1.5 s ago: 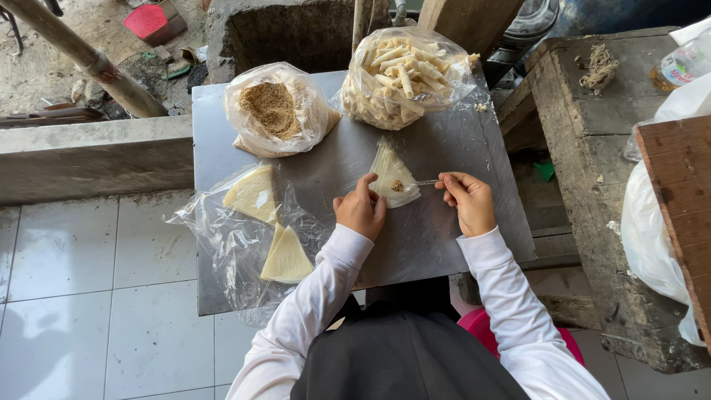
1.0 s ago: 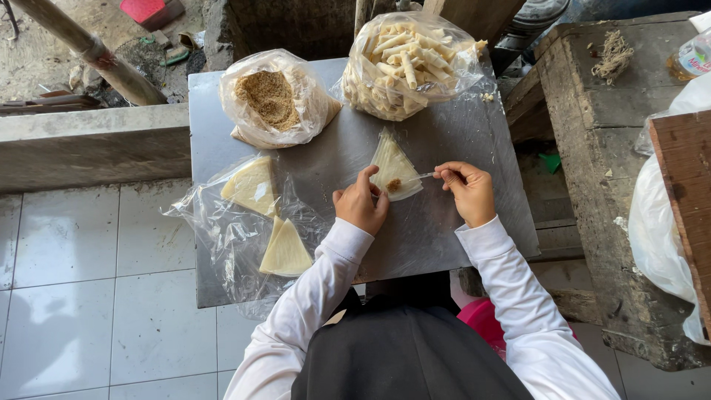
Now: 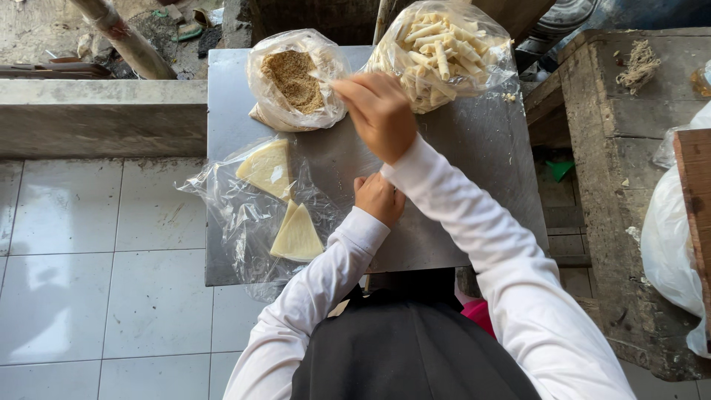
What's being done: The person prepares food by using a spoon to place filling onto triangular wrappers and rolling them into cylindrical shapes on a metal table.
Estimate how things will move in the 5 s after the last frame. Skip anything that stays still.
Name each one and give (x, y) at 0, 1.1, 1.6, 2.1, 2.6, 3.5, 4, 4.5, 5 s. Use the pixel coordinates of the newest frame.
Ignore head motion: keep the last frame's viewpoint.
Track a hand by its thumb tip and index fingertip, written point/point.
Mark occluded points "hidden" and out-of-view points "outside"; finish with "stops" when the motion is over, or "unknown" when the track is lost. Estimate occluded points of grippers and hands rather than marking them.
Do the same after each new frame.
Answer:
small clear plastic spoon: (320, 78) (312, 96) stops
left hand: (400, 187)/(395, 174) (410, 187)/(410, 162) (411, 193)/(414, 165) (410, 183)/(416, 165) (408, 183)/(409, 165) (408, 176)/(414, 161) (408, 172)/(408, 152) (406, 163)/(403, 146) (405, 158)/(402, 140)
right hand: (343, 97)/(338, 83) (435, 181)/(439, 180) (422, 185)/(425, 170) (421, 186)/(418, 175) (422, 181)/(420, 177) (424, 175)/(423, 169) (419, 172)/(423, 164) (417, 162)/(423, 155) (419, 155)/(425, 150)

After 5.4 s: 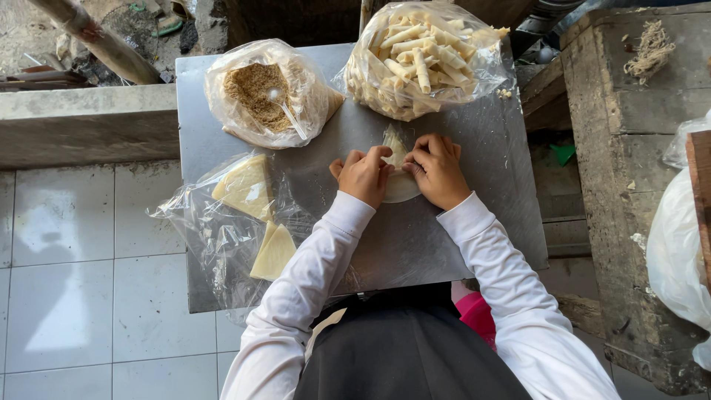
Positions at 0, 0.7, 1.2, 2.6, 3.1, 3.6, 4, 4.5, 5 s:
small clear plastic spoon: (284, 109) (284, 109) (284, 109) (301, 111) (328, 102) (390, 193) (387, 208) (398, 214) (379, 157)
left hand: (390, 168)/(389, 153) (387, 169)/(380, 149) (381, 203)/(367, 180) (343, 238)/(336, 217) (342, 239)/(333, 219) (344, 239)/(332, 219) (346, 237)/(335, 216) stops
right hand: (404, 167)/(408, 163) (400, 172)/(407, 161) (392, 178)/(398, 167) (290, 137)/(289, 130) (343, 118)/(337, 113) (420, 202)/(410, 198) (411, 213)/(403, 210) (422, 218)/(417, 218) (407, 184)/(403, 178)

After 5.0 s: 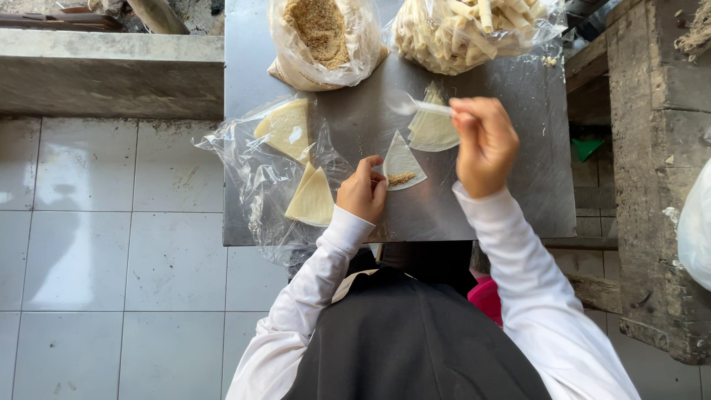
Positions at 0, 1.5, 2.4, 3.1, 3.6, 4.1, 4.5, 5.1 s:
small clear plastic spoon: (422, 106) (321, 39) stops
left hand: (382, 181)/(377, 160) (392, 180)/(387, 155) (392, 187)/(393, 168) (390, 167)/(393, 150) (391, 169)/(386, 153) (389, 177)/(383, 163) (387, 177)/(391, 166) (389, 184)/(389, 169)
right hand: (463, 113)/(459, 107) (404, 180)/(406, 170) (402, 184)/(401, 178) (402, 170)/(407, 162) (401, 170)/(409, 163) (398, 181)/(406, 175) (404, 178)/(407, 174) (404, 181)/(409, 177)

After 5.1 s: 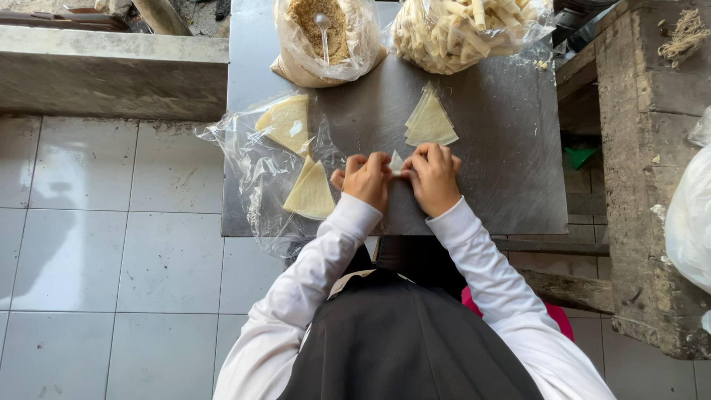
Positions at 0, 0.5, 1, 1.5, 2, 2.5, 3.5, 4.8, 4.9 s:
small clear plastic spoon: (324, 36) (324, 36) (324, 36) (324, 36) (324, 33) (325, 30) (341, 32) (434, 128) (433, 142)
left hand: (387, 175)/(387, 161) (378, 141)/(372, 105) (387, 129)/(384, 101) (410, 138)/(415, 119) (413, 135)/(413, 122) (406, 136)/(404, 128) (405, 135)/(401, 126) (396, 145)/(391, 118) (392, 151)/(388, 124)
right hand: (402, 173)/(407, 170) (388, 143)/(400, 132) (433, 102)/(430, 106) (379, 53)/(385, 25) (321, 59)/(323, 56) (332, 41)/(326, 45) (351, 31)/(342, 19) (466, 127)/(460, 121) (463, 139)/(457, 135)

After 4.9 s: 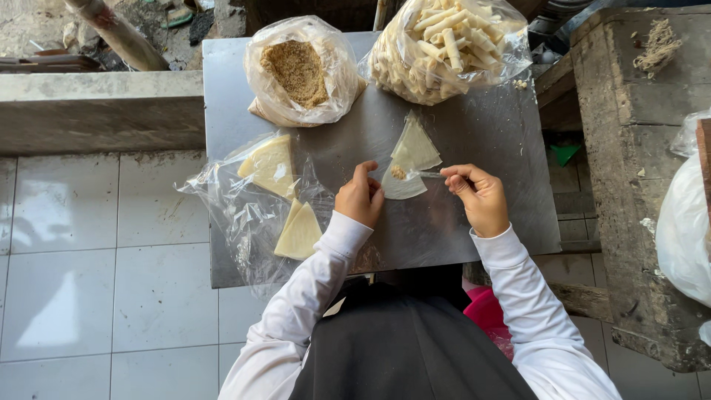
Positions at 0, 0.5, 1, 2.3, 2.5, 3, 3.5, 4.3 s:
small clear plastic spoon: (421, 173) (417, 188) (416, 190) (321, 92) stops
left hand: (380, 191)/(373, 165) (379, 202)/(370, 178) (378, 202)/(368, 177) (383, 199)/(374, 176) (381, 198)/(374, 175) (387, 197)/(379, 172) (385, 197)/(380, 172) (384, 195)/(382, 179)
right hand: (451, 177)/(444, 172) (440, 189)/(435, 185) (444, 192)/(435, 186) (333, 97)/(336, 73) (387, 133)/(389, 116) (418, 195)/(417, 190) (395, 196)/(393, 191) (393, 192)/(393, 189)

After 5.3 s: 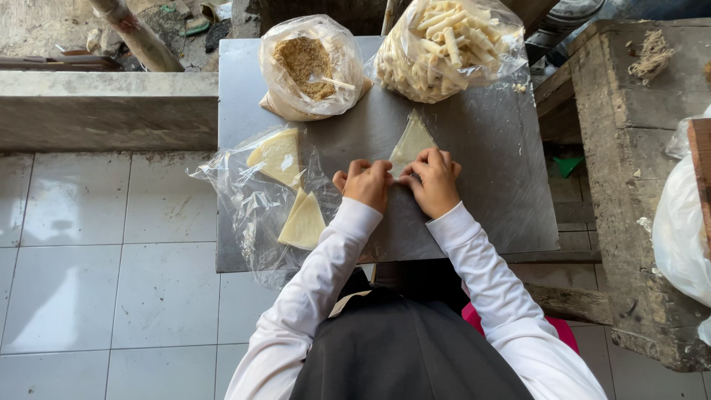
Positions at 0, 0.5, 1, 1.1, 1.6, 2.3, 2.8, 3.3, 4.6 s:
clear plastic bag of pastry rolls: (446, 47) (446, 47) (446, 47) (446, 47) (446, 47) (446, 47) (449, 25) (441, 20) (445, 39)
left hand: (389, 179)/(389, 167) (389, 180)/(389, 167) (389, 185)/(388, 172) (393, 188)/(388, 177) (384, 159)/(369, 126) (395, 116)/(371, 92) (401, 7)/outside outside (413, 169)/(404, 153)
right hand: (399, 183)/(406, 177) (400, 183)/(405, 176) (399, 187)/(404, 181) (399, 191)/(405, 185) (391, 154)/(404, 144) (492, 58)/(501, 65) outside/(511, 18) outside (325, 83)/(325, 77)

